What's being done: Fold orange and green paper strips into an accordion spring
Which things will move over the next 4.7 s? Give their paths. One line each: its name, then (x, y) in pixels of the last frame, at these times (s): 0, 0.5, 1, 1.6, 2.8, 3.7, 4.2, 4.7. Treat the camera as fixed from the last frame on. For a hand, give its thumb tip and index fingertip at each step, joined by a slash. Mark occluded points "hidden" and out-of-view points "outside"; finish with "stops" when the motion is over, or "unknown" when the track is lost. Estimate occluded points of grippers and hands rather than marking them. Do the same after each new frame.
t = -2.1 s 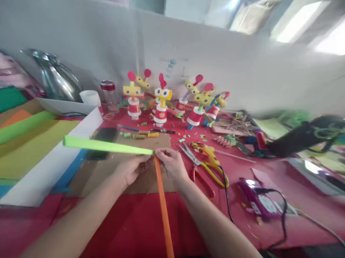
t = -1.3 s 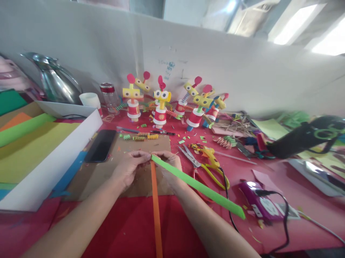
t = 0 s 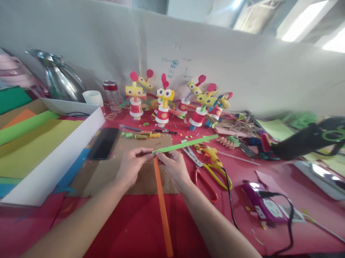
green paper strip: (185, 144) (185, 138) (132, 121) (125, 125) (142, 127) (141, 130) (140, 121) (141, 124)
orange paper strip: (162, 205) (184, 211) (190, 130) (185, 129) (179, 142) (191, 139) (208, 155) (202, 155)
left hand: (156, 154)/(154, 150) (158, 158)/(155, 156) (151, 150)/(147, 148) (155, 152)/(153, 152) (157, 154)/(157, 149) (156, 153)/(156, 153) (156, 153)/(157, 152) (154, 152)/(154, 154)
right hand: (157, 152)/(154, 151) (156, 157)/(155, 157) (155, 155)/(156, 151) (156, 152)/(156, 155) (158, 152)/(163, 153) (157, 153)/(160, 154) (157, 152)/(155, 152) (154, 153)/(152, 152)

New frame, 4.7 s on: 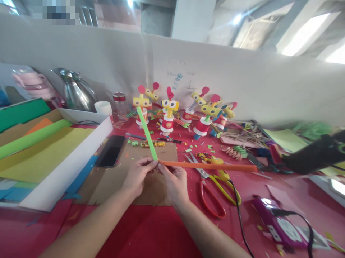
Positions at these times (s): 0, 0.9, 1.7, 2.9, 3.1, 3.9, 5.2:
green paper strip: (148, 134) (134, 136) (142, 137) (139, 135) (152, 142) (156, 139) (156, 140)
orange paper strip: (207, 166) (217, 179) (213, 168) (202, 164) (202, 161) (195, 156) (117, 159)
left hand: (160, 162)/(159, 163) (158, 162)/(157, 162) (158, 161)/(159, 163) (155, 159)/(154, 161) (152, 154)/(155, 158) (157, 158)/(155, 160) (160, 161)/(160, 163)
right hand: (160, 163)/(157, 162) (159, 164)/(159, 164) (158, 165)/(158, 164) (155, 165)/(155, 163) (160, 163)/(160, 161) (165, 160)/(164, 156) (163, 160)/(163, 161)

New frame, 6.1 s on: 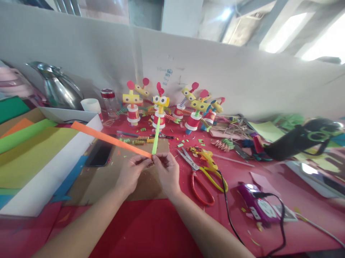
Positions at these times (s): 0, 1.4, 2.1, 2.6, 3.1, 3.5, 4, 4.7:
green paper strip: (157, 135) (171, 132) (172, 128) (165, 131) (186, 134) (192, 147) (156, 134) (124, 145)
orange paper strip: (112, 140) (122, 138) (121, 142) (120, 142) (129, 133) (125, 128) (141, 134) (135, 136)
left hand: (152, 160)/(153, 158) (151, 156)/(152, 159) (151, 156)/(150, 158) (149, 155)/(149, 156) (153, 158)/(151, 155) (151, 158)/(148, 157) (148, 158)/(146, 156) (149, 168)/(148, 156)
right hand: (154, 157)/(155, 157) (153, 158)/(152, 156) (155, 158)/(154, 156) (154, 158)/(153, 154) (156, 156)/(157, 156) (152, 159)/(154, 159) (154, 158)/(153, 155) (148, 167)/(148, 161)

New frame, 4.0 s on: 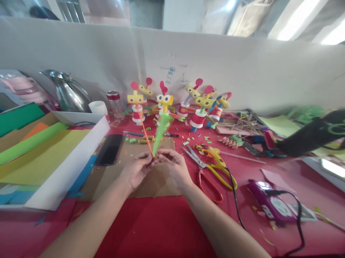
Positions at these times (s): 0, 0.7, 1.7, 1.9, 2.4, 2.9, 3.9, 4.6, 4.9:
green paper strip: (161, 132) (131, 143) (182, 162) (167, 164) (121, 159) stops
orange paper strip: (146, 133) (140, 135) (150, 128) (155, 126) (157, 131) (160, 127) (163, 124) (163, 128) (162, 129)
left hand: (154, 156)/(152, 155) (155, 165)/(154, 154) (157, 156)/(153, 155) (157, 157)/(153, 155) (160, 158)/(157, 155) (158, 156)/(157, 153) stops
right hand: (160, 155)/(158, 153) (154, 165)/(154, 159) (158, 160)/(158, 155) (157, 159)/(157, 158) (158, 157)/(158, 156) (159, 155)/(158, 155) (158, 155)/(157, 156) stops

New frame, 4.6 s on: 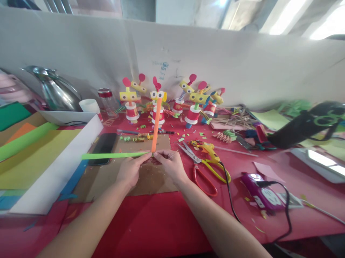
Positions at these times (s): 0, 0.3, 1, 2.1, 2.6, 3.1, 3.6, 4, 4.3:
green paper strip: (116, 156) (115, 157) (123, 155) (128, 134) (138, 135) (142, 134) (140, 129) stops
orange paper strip: (156, 125) (156, 126) (155, 128) (175, 137) (179, 140) (183, 143) (187, 142) (180, 144) (183, 148)
left hand: (152, 153)/(151, 151) (150, 153)/(150, 150) (152, 153)/(149, 154) (151, 155)/(149, 158) (150, 152)/(152, 155) (152, 156)/(151, 155) (152, 154)/(152, 155) (150, 156)/(148, 157) (151, 156)/(148, 158)

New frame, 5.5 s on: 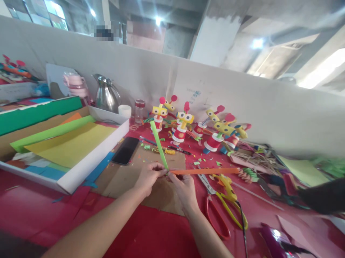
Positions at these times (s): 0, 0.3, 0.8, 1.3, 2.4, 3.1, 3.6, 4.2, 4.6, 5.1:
green paper strip: (160, 146) (159, 146) (163, 145) (159, 145) (170, 142) (172, 148) (173, 147) (175, 145) (176, 144) (186, 148)
orange paper strip: (204, 171) (203, 171) (203, 173) (203, 168) (167, 157) (139, 167) (141, 160) (142, 161) (142, 161) (147, 155)
left hand: (172, 169)/(166, 171) (170, 167)/(165, 172) (171, 169)/(167, 171) (171, 169)/(167, 170) (171, 170)/(170, 168) (172, 170)/(170, 167) (171, 168)/(170, 167) (171, 168)/(170, 167) (171, 170)/(170, 166) (171, 170)/(167, 162)

